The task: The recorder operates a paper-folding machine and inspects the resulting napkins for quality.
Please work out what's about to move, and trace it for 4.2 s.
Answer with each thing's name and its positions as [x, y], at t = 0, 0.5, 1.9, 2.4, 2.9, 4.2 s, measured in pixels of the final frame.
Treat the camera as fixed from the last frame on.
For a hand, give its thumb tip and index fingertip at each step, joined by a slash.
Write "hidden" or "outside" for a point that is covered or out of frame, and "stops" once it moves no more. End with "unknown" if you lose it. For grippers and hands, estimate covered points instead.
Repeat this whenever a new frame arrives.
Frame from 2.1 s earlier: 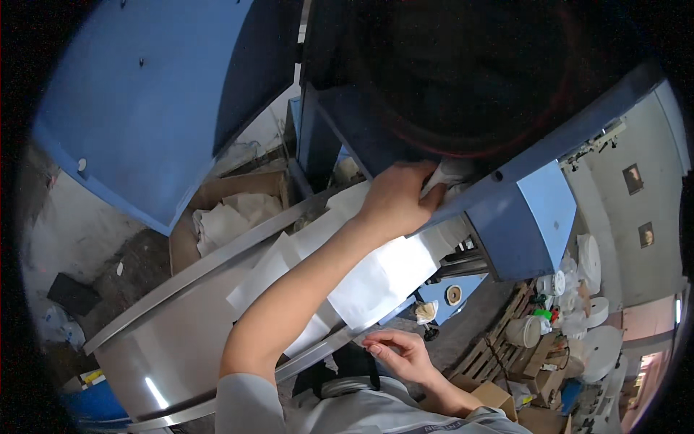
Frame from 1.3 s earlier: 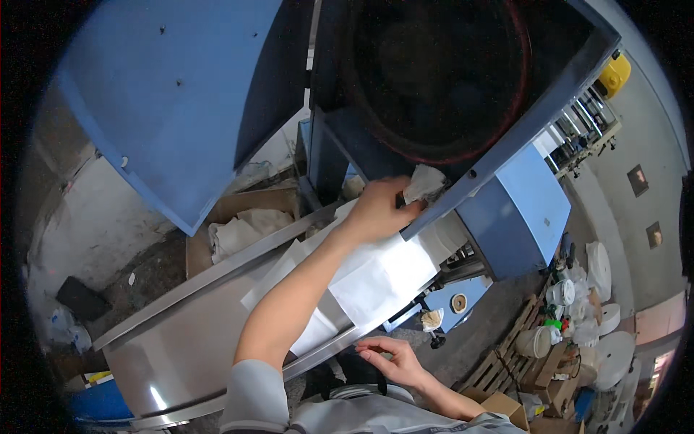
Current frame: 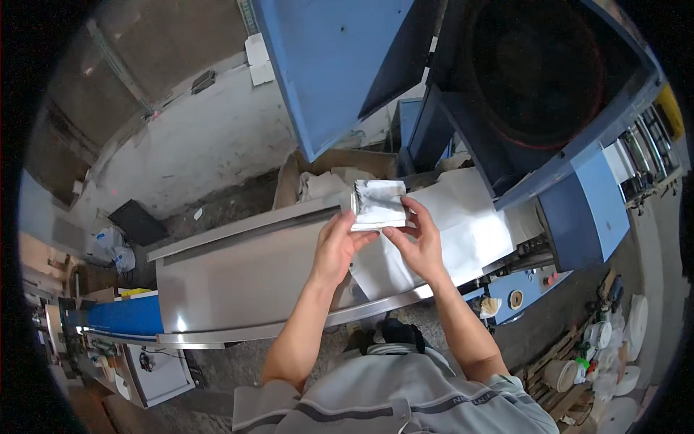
grease-stained white napkin: [380, 203] [384, 213] [381, 170] hidden hidden hidden
white napkin stack with gold print: [374, 214] [366, 222] [331, 252] [384, 262] [379, 257] [379, 257]
left hand: [350, 214]/[366, 208] [360, 232]/[366, 214] [321, 264]/[326, 249] [382, 261]/[377, 249] [488, 205]/[487, 187] [510, 174]/[511, 162]
right hand: [391, 231]/[407, 201] [406, 227]/[411, 205] [400, 161]/[390, 163] [411, 231]/[402, 223] [448, 310]/[441, 301] [463, 307]/[457, 299]

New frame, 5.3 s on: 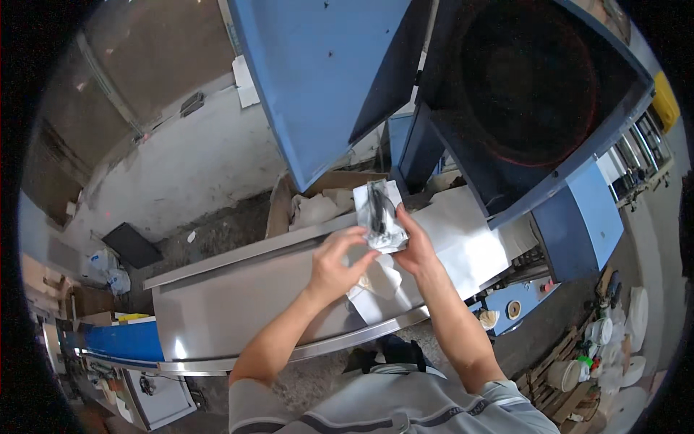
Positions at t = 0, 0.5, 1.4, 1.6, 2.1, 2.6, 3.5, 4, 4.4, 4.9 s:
white napkin stack with gold print: [381, 278] [381, 278] [381, 278] [381, 278] [379, 277] [377, 284] [331, 221] [303, 205] stops
grease-stained white napkin: [380, 213] [324, 199] hidden hidden hidden hidden hidden hidden hidden hidden
smudged white napkin stack: [381, 219] [399, 220] [378, 250] [365, 240] hidden hidden hidden hidden hidden hidden
left hand: [376, 252]/[365, 241] [326, 207]/[312, 190] [367, 256]/[372, 247] [351, 233]/[360, 232] [374, 280]/[368, 253] [367, 284]/[363, 266] [332, 234]/[313, 221] [364, 330]/[365, 322] [422, 380]/[425, 364] [418, 382]/[415, 367]
right hand: [405, 206]/[384, 209] [416, 214]/[398, 211] [396, 265]/[399, 241] [391, 275]/[392, 250] [401, 290]/[401, 271] [403, 303]/[403, 286] [390, 277]/[384, 259] [436, 374]/[433, 376] [457, 407]/[456, 410] [441, 390]/[438, 395]

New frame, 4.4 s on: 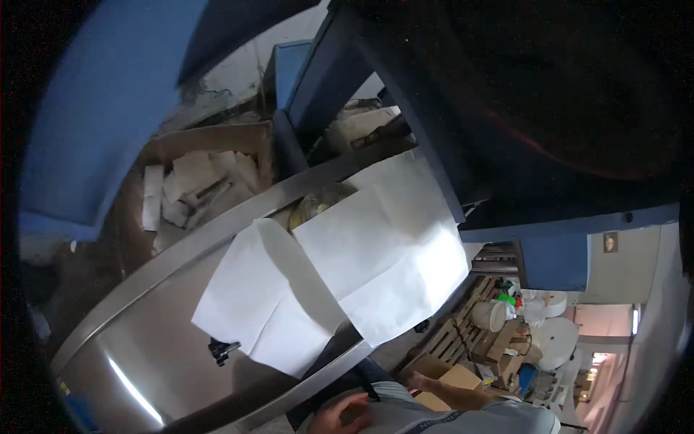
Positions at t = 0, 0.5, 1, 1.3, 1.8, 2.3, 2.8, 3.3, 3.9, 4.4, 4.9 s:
left hand: [374, 418]/[370, 397] [362, 401]/[351, 381] [373, 405]/[372, 397] outside/[358, 431] outside outside outside outside outside outside outside
right hand: [400, 385]/[398, 386] [379, 374]/[375, 376] [397, 391]/[401, 378] outside outside outside outside outside outside outside outside

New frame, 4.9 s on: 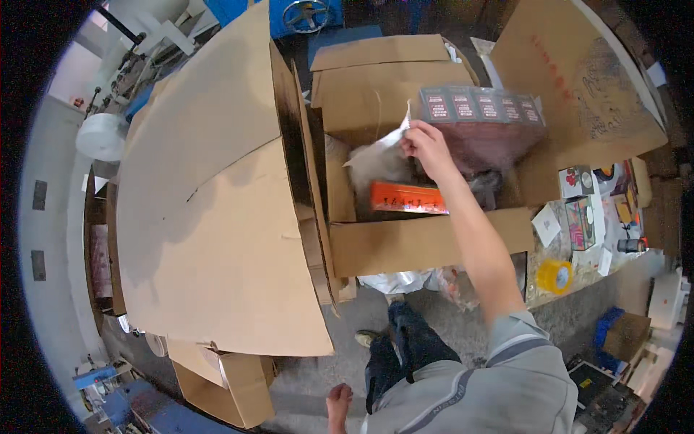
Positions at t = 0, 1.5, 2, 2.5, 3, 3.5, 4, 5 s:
white cloth with zigzag edges: [382, 155] [380, 360] [360, 371] outside outside outside outside outside
white cloth with zigzag edges: hidden [378, 166] [406, 177] outside outside outside outside outside
left hand: [349, 387]/[351, 385] [374, 354]/[369, 355] [361, 361]/[363, 359] outside/[291, 430] outside outside outside outside
right hand: [409, 133]/[405, 135] [379, 163]/[383, 160] [464, 190]/[444, 169] [320, 420]/[301, 413] outside outside outside outside

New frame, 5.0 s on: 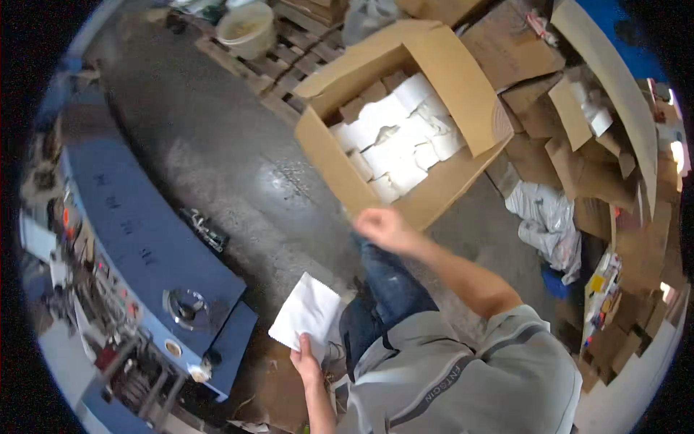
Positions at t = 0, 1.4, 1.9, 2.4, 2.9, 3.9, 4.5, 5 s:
white cloth with zigzag edges: [306, 316] [333, 282] [316, 272] [271, 315] [212, 371] [289, 393] [282, 401] hidden
white cloth with zigzag edges: [307, 311] [333, 280] [318, 270] hidden hidden hidden hidden hidden
white napkin stack with gold print: [426, 128] [433, 135] [413, 143] [296, 252] [255, 343] [246, 326] [255, 337] [274, 365]
left hand: [307, 334]/[309, 329] [332, 293]/[332, 296] [304, 279]/[267, 263] [272, 296]/[282, 270] [225, 381]/[224, 354] [244, 381]/[243, 355] [241, 389]/[247, 368] [206, 386]/[255, 356]
right hand: [368, 224]/[369, 225] [436, 125]/[438, 124] [440, 128]/[431, 124] [306, 274]/[290, 260] [271, 398]/[260, 376] [257, 383]/[240, 357] [271, 400]/[250, 369] [301, 423]/outside

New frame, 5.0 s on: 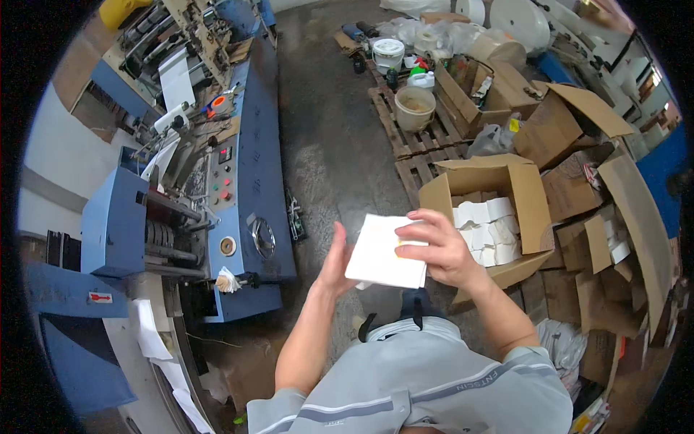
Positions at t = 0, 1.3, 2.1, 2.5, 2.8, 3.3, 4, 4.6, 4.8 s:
white cloth with zigzag edges: hidden [393, 294] [399, 301] [388, 278] [402, 295] [428, 285] [454, 243] [457, 235] [451, 233]
white napkin stack with gold print: [389, 251] [394, 250] [393, 253] [396, 248] [397, 260] [416, 246] [445, 253] [463, 247] [456, 245]
left hand: [343, 224]/[385, 236] [375, 256]/[383, 244] [389, 272]/[388, 264] [394, 265]/[387, 253] [385, 260]/[391, 253] [410, 271]/[407, 252] [445, 251]/[435, 251] [459, 247]/[455, 246] [451, 243]/[447, 245]
right hand: [422, 252]/[408, 247] [419, 247]/[408, 239] [432, 238]/[415, 226] [419, 259]/[410, 234] [434, 277]/[422, 222] [445, 264]/[435, 233] [500, 238]/[500, 240] stops

